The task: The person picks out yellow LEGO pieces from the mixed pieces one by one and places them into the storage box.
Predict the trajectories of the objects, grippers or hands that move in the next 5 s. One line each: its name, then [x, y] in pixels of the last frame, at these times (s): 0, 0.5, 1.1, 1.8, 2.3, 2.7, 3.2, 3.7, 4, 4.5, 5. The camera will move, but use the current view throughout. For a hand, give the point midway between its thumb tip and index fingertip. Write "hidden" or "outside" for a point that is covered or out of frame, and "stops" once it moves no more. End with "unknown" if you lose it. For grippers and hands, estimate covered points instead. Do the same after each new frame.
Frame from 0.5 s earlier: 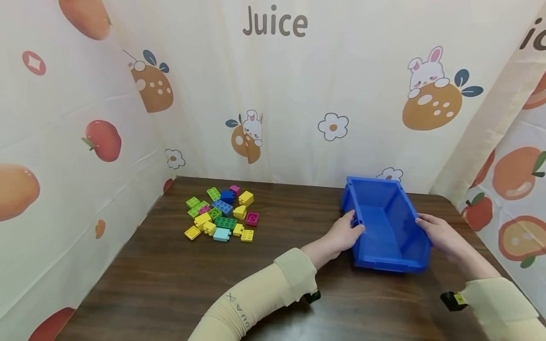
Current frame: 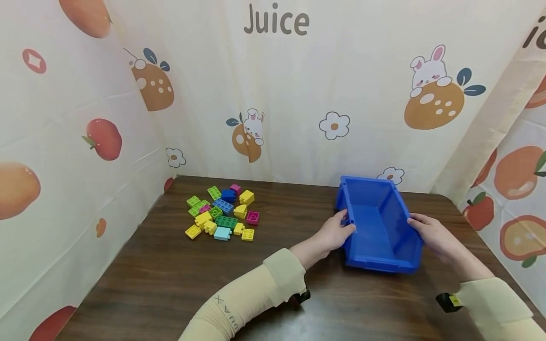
blue plastic storage box: [378, 224] [371, 224] [360, 225] [348, 224] [339, 224] [332, 224] [324, 224] [315, 225] [311, 225] [307, 226] [307, 226]
left hand: [353, 219] [345, 218] [333, 219] [320, 218] [312, 219] [304, 218] [295, 219] unknown

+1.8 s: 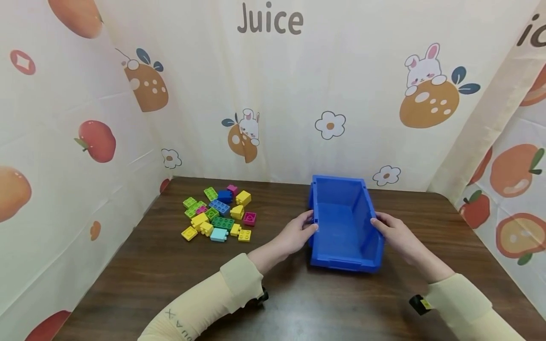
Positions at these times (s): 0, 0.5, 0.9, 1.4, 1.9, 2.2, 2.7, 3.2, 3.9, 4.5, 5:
blue plastic storage box: [345, 224] [335, 224] [329, 224] [320, 224] [311, 226] [308, 225] [303, 227] stops
left hand: [317, 219] [308, 219] [300, 219] [291, 220] unknown
right hand: [374, 217] [365, 215] [357, 215] [347, 216] [339, 217] [334, 217] [331, 219] [332, 208] [324, 190] stops

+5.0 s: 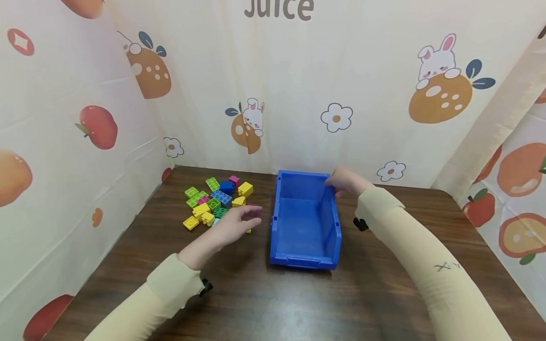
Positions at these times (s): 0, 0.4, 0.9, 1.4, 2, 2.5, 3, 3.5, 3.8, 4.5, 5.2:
flat yellow LEGO brick: [191, 223] [191, 223] [191, 223] [194, 223] [196, 221] [196, 221] [193, 219] [197, 204] [205, 193] [243, 191] [280, 203]
left hand: [261, 215] [225, 213] [195, 217] [194, 225] [194, 225] [192, 225] [189, 223] [195, 210] [205, 197] [245, 194] [285, 207]

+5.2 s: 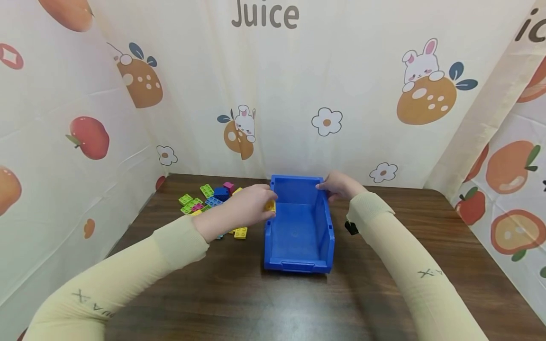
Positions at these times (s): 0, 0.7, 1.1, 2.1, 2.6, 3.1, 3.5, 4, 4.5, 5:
flat yellow LEGO brick: [270, 207] [289, 227] [297, 235] [307, 245] [310, 248] [312, 249] [312, 251] [312, 249] [306, 246] [306, 246]
left hand: [276, 211] [294, 232] [300, 237] [309, 246] [309, 249] [311, 251] [310, 251] [310, 251] [313, 246] [310, 236]

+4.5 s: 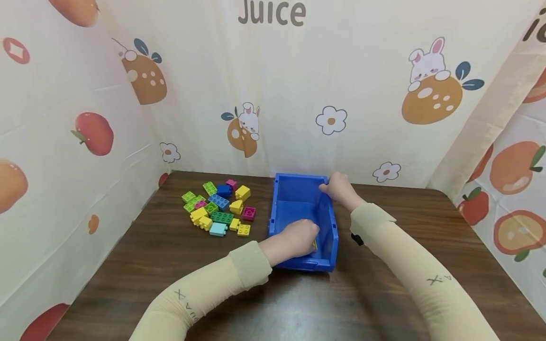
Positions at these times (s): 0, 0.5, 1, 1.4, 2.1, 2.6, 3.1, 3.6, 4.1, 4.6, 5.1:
left hand: [317, 245] [314, 234] [294, 218] [269, 210] [245, 217] [239, 224] [239, 228] [239, 228] [240, 227] [241, 226] [245, 223]

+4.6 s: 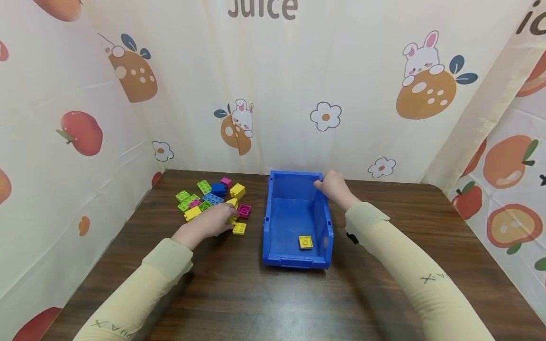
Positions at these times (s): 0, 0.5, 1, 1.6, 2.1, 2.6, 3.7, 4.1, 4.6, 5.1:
small yellow LEGO brick: [234, 221] [236, 217] [239, 209] [257, 206] [278, 211] [294, 218] hidden hidden hidden hidden
left hand: [235, 225] [239, 221] [241, 214] [261, 213] [283, 218] [299, 225] [307, 245] [305, 242] stops

